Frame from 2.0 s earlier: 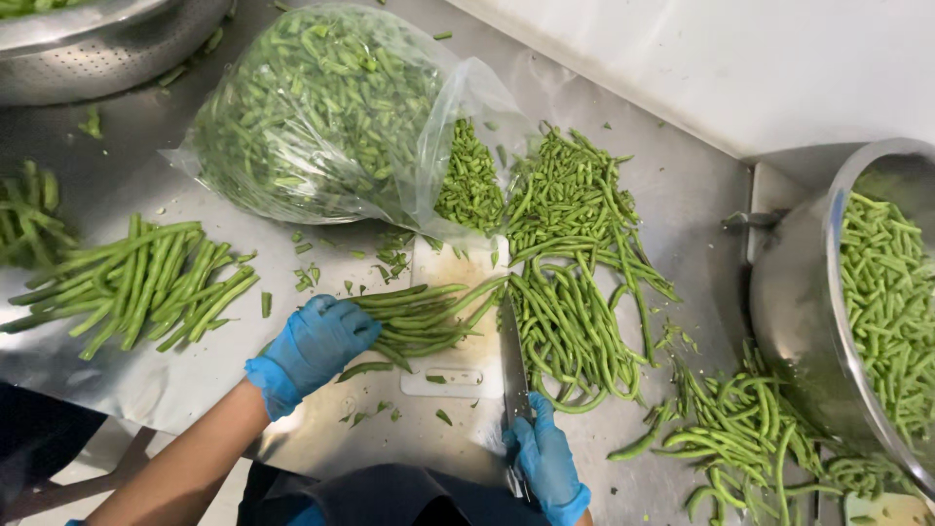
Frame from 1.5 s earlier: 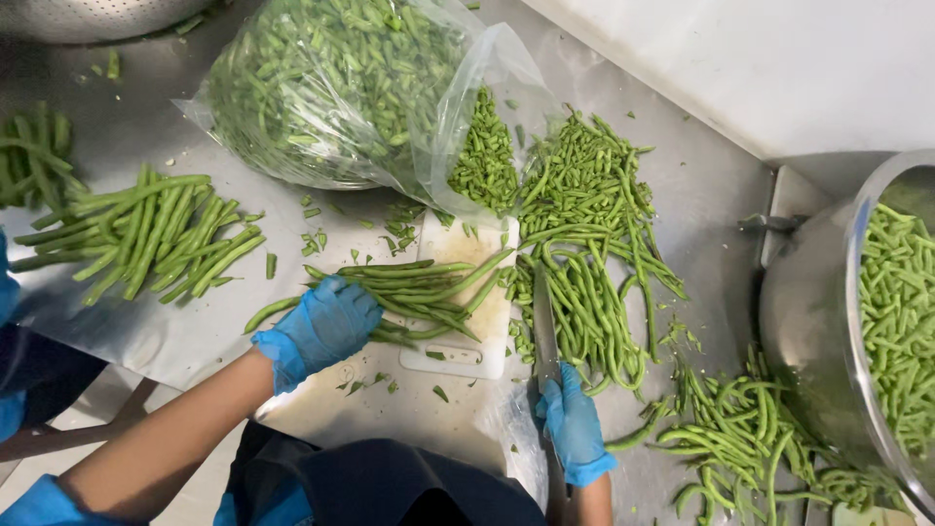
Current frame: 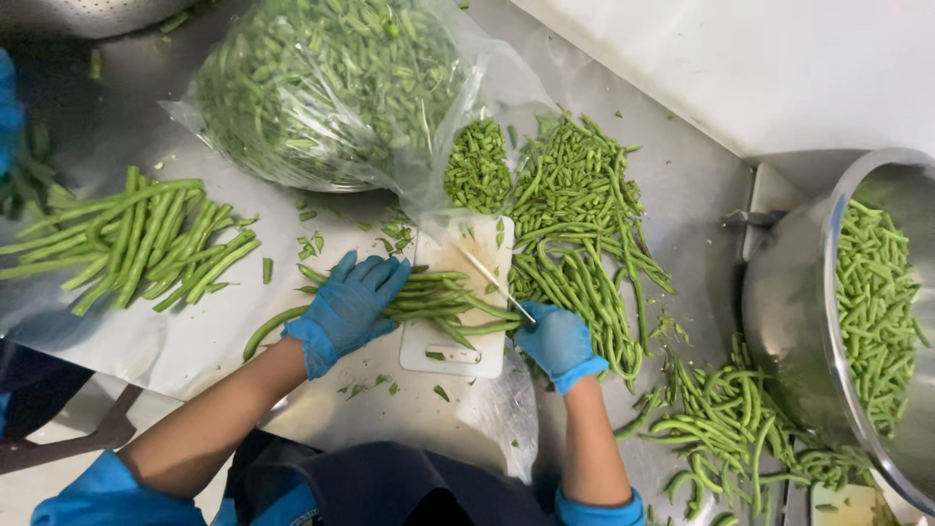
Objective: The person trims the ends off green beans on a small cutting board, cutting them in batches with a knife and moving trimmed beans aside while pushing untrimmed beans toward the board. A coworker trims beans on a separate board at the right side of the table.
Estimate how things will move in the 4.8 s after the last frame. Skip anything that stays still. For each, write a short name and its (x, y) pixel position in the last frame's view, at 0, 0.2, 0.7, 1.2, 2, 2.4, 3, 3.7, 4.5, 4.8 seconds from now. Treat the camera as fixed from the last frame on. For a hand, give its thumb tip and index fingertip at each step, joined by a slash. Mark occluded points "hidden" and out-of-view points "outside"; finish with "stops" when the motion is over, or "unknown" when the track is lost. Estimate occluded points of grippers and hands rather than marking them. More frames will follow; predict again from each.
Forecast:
large kitchen knife: (504, 289) (559, 291) (405, 272) (468, 296) (493, 314) (441, 267) (487, 317) (494, 302) (485, 308) (499, 306)
bunch of green beans: (394, 295) (394, 293) (383, 292) (383, 292) (390, 286) (396, 288) (399, 291) (409, 297) (395, 304) (422, 288)
pair of long curved green beans: (280, 320) (280, 320) (280, 320) (280, 320) (280, 320) (280, 320) (280, 320) (308, 324) (321, 323) (321, 323)
few thin green beans: (489, 316) (521, 311) hidden hidden hidden hidden hidden hidden hidden hidden
left hand: (400, 325)/(415, 256) (398, 327)/(410, 253) (326, 357)/(327, 309) (344, 336)/(360, 316) (412, 311)/(429, 249) (429, 331)/(433, 246) (423, 331)/(434, 257) (454, 325)/(460, 254) (438, 343)/(449, 263) (470, 317)/(472, 242)
right hand: (520, 330)/(518, 307) (563, 336)/(567, 310) (439, 315)/(435, 290) (456, 351)/(471, 341) (505, 364)/(511, 358) (445, 323)/(456, 304) (489, 361)/(503, 336) (490, 355)/(511, 312) (472, 368)/(495, 323) (480, 341)/(514, 297)

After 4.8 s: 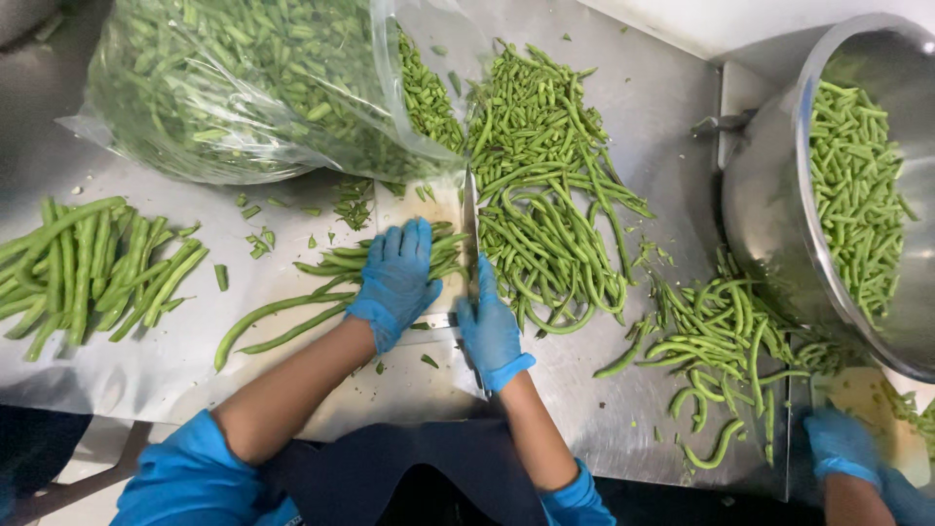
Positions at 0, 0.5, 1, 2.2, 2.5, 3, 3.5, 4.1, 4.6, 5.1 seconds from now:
large kitchen knife: (473, 263) (482, 256) (475, 278) (448, 277) (445, 272) (430, 249) (512, 247) (498, 255) (438, 245) (496, 282)
bunch of green beans: (389, 260) (383, 261) (380, 260) (377, 269) (376, 272) (383, 268) (373, 259) (415, 261) (411, 260) (418, 281)
left hand: (445, 280)/(429, 202) (438, 290)/(422, 211) (439, 291)/(423, 205) (446, 288)/(427, 209) (444, 288)/(425, 209) (446, 282)/(431, 204) (433, 269)/(437, 246) (417, 213)/(389, 183) (430, 279)/(371, 194) (389, 292)/(445, 236)
right hand: (462, 301)/(487, 250) (477, 303)/(495, 249) (473, 325)/(491, 276) (462, 328)/(467, 307) (459, 326)/(467, 312) (431, 293)/(444, 279) (509, 270)/(525, 259) (486, 288)/(506, 266) (431, 297)/(446, 262) (498, 324)/(514, 288)

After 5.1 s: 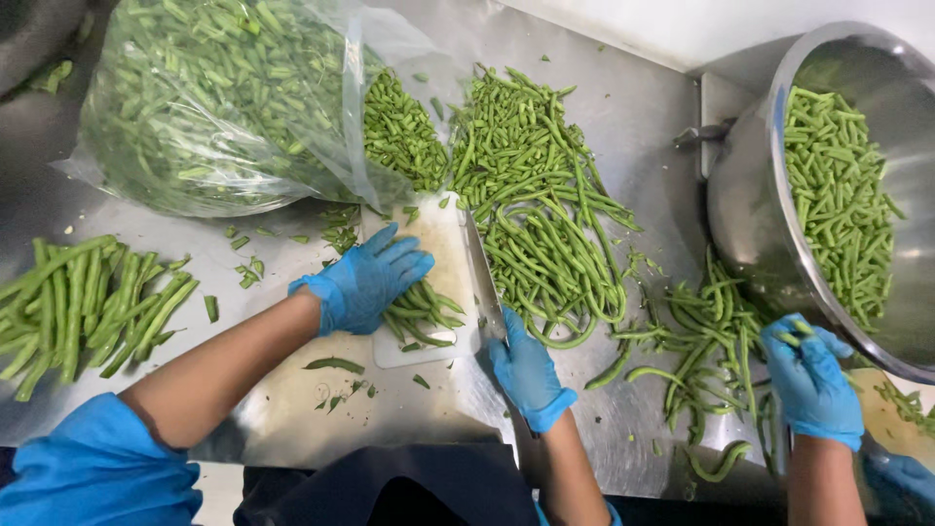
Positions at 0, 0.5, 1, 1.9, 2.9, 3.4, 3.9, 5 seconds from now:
large kitchen knife: (488, 300) (482, 270) (480, 295) (466, 289) (459, 289) (455, 291) (467, 298) (455, 289)
bunch of green beans: (409, 302) (417, 290) (408, 298) (403, 294) (400, 299) (396, 307) (396, 313) (395, 319)
left hand: (381, 315)/(434, 257) (429, 320)/(424, 238) (435, 329)/(434, 244) (440, 323)/(440, 250) (450, 348)/(442, 245) (459, 351)/(439, 250) (434, 342)/(422, 264) (427, 334)/(433, 287)
right hand: (491, 342)/(506, 305) (483, 302)/(495, 269) (479, 336)/(490, 303) (470, 335)/(481, 300) (463, 338)/(476, 301) (456, 340)/(470, 303) (474, 350)/(485, 323) (466, 326)/(477, 313)

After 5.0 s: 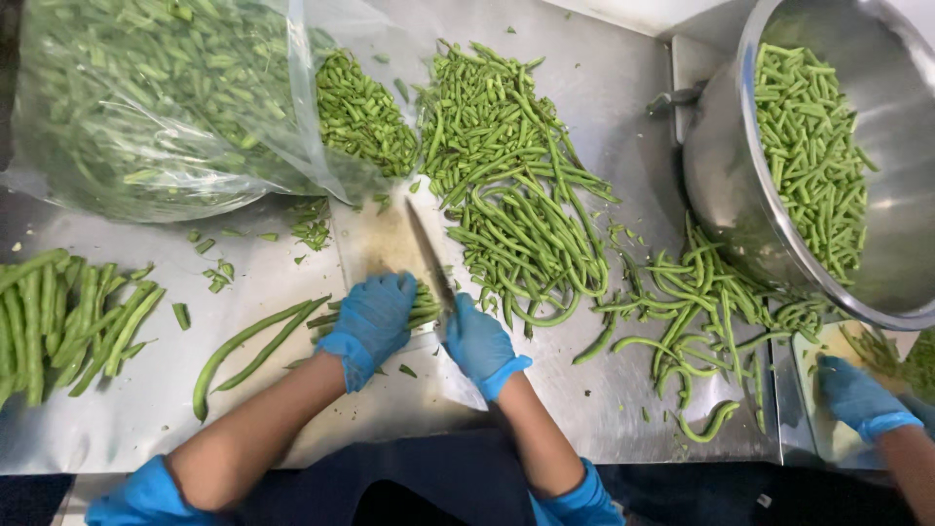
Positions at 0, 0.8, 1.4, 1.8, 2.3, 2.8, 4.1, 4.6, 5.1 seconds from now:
large kitchen knife: (437, 275) (482, 236) (430, 229) (420, 237) (472, 228) (435, 262) (429, 263) (454, 261) (546, 245)
bunch of green beans: (377, 310) (402, 293) (399, 302) (398, 299) (397, 310) (398, 283) (357, 242) (380, 235) (405, 283)
left hand: (411, 322)/(413, 275) (419, 285)/(442, 255) (407, 286)/(437, 256) (422, 279)/(431, 251) (430, 305)/(437, 276) (417, 315)/(423, 296) (367, 216)/(366, 199) (404, 215)/(405, 198) (432, 283)/(434, 252)
right hand: (451, 311)/(461, 297) (446, 302)/(461, 274) (410, 303)/(427, 259) (412, 307)/(428, 250) (439, 280)/(459, 233) (458, 295)/(450, 266) (426, 302)/(427, 277) (441, 293)/(441, 277) (488, 286)/(499, 261)

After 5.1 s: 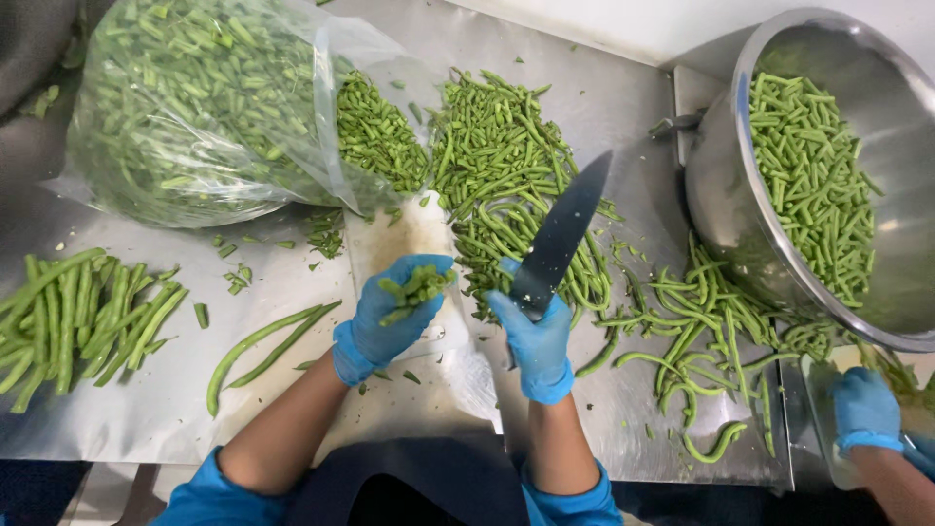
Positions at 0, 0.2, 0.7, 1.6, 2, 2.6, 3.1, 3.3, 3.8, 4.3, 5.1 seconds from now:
large kitchen knife: (549, 260) (494, 267) (494, 222) (556, 167) (370, 294) (445, 254) (398, 298) (454, 273) (605, 318) (574, 306) (467, 289)
bunch of green beans: (413, 292) (428, 301) (422, 289) (398, 288) (391, 285) (403, 289) (422, 309) (370, 300) outside (49, 323) (49, 323)
pair of long curved green beans: (264, 342) (264, 342) (264, 342) (264, 342) (264, 342) (264, 342) (264, 342) (264, 342) (264, 342) (267, 332) (386, 339)
left hand: (439, 293)/(442, 263) (437, 307)/(442, 273) (429, 316)/(435, 288) (420, 298)/(423, 277) (412, 294)/(422, 288) (394, 302)/(402, 255) (427, 313)/(433, 284) (370, 294)/(375, 265) (29, 297)/outside (275, 349)/(243, 308) (413, 353)/(413, 331)
right hand: (493, 298)/(504, 275) (456, 314)/(461, 287) (459, 276)/(458, 264) (509, 207)/(513, 204) (409, 313)/(393, 269) (434, 279)/(418, 290) (417, 313)/(424, 304) (450, 309)/(441, 321) (598, 329)/(573, 326) (568, 327)/(552, 319) (440, 321)/(439, 311)

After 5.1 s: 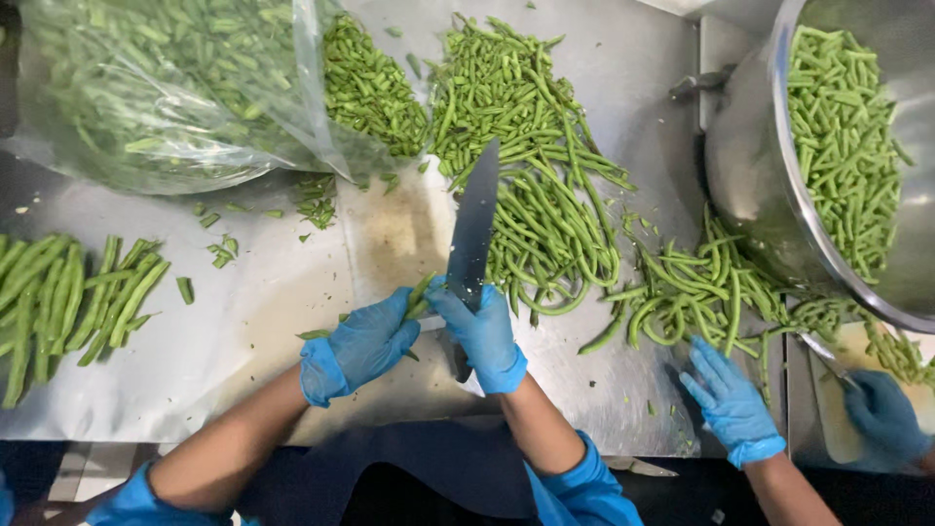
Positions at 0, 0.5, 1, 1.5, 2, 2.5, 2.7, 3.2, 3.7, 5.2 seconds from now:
large kitchen knife: (469, 260) (444, 264) (477, 252) (558, 219) (469, 231) (441, 245) (439, 233) (472, 219) (573, 239) (462, 280)
pair of long curved green beans: (383, 314) (390, 316) (390, 304) (300, 244) (345, 246) (338, 239) (349, 241) (370, 243) outside (52, 256)
short green bean: (361, 341) (361, 341) (361, 341) (361, 341) (361, 341) (361, 341) (361, 341) (361, 341) (361, 341) (422, 320)
left hand: (412, 326)/(412, 303) (421, 321)/(422, 297) (437, 285)/(433, 280) (250, 202)/(287, 208) (322, 209)/(354, 207) (321, 209)/(350, 227) (341, 218)/(362, 232) (364, 211)/(389, 234) (105, 250)/(19, 226) (421, 329)/(422, 307)
right hand: (440, 294)/(439, 282) (454, 292)/(444, 273) (481, 261)/(449, 289) (539, 241)/(520, 252) (427, 260)/(424, 257) (433, 275)/(420, 286) (428, 264)/(415, 260) (454, 242)/(421, 246) (542, 262)/(544, 244) (450, 311)/(431, 324)

